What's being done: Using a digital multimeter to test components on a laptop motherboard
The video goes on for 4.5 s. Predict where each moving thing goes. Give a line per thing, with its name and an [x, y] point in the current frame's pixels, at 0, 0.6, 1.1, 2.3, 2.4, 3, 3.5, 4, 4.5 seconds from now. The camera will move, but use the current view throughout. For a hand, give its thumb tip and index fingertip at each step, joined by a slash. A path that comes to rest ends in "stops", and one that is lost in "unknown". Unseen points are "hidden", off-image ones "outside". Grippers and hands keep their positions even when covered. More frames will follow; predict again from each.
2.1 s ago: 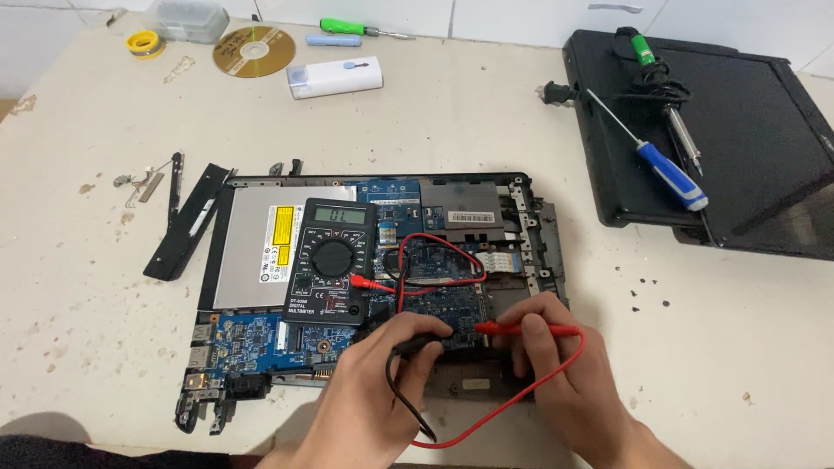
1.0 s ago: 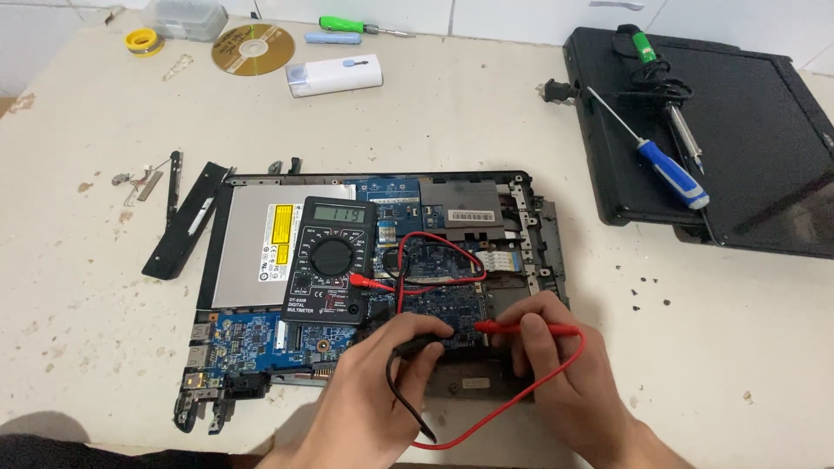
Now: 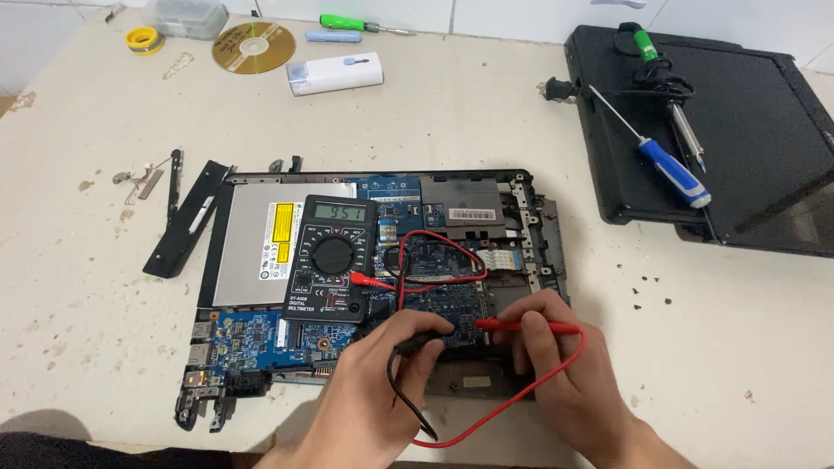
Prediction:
black multimeter probe: [418, 340] [418, 340] [420, 341] [423, 337] [424, 338] [397, 337] [407, 344] stops
left hand: [437, 343]/[449, 330] [437, 343]/[451, 330] [437, 344]/[451, 329] [436, 344]/[453, 319] [435, 344]/[453, 319] [413, 337]/[427, 317] [420, 340]/[436, 324] stops
right hand: [528, 309]/[502, 327] [528, 310]/[500, 323] [526, 311]/[500, 324] [532, 307]/[506, 318] [531, 307]/[507, 317] [515, 319]/[495, 322] stops

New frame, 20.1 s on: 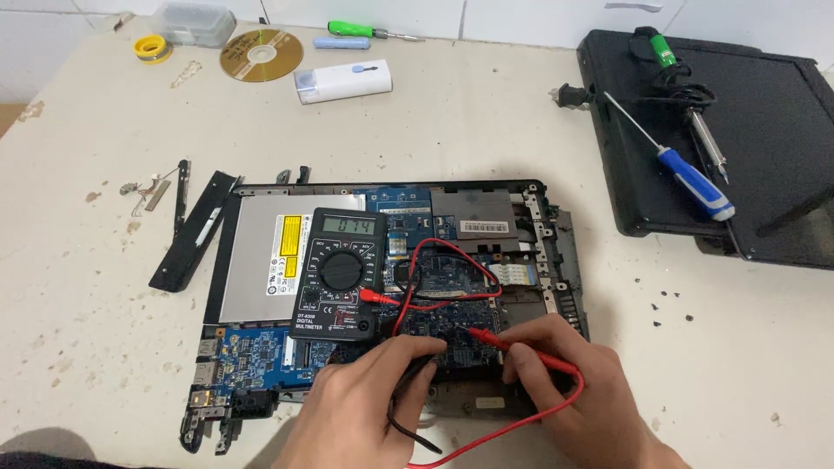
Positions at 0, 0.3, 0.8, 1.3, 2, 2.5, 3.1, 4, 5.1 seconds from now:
red multimeter probe: [513, 348] [514, 347] [514, 348] [514, 348] [514, 347] [513, 348] [514, 347] [514, 347] [503, 377]
black multimeter probe: [413, 370] [415, 369] [413, 370] [414, 370] [415, 369] [416, 369] [415, 368] [415, 368] [393, 376]
left hand: [428, 372]/[445, 351] [429, 371]/[446, 351] [430, 371]/[447, 350] [429, 370]/[446, 350] [430, 372]/[447, 352] [429, 371]/[444, 351] [431, 370]/[445, 348] [431, 372]/[443, 350] [418, 368]/[420, 372]
right hand: [518, 347]/[502, 344] [519, 347]/[501, 345] [517, 348]/[500, 342] [518, 347]/[500, 345] [517, 347]/[501, 343] [518, 347]/[500, 345] [519, 347]/[501, 345] [516, 348]/[502, 342] [505, 375]/[492, 366]

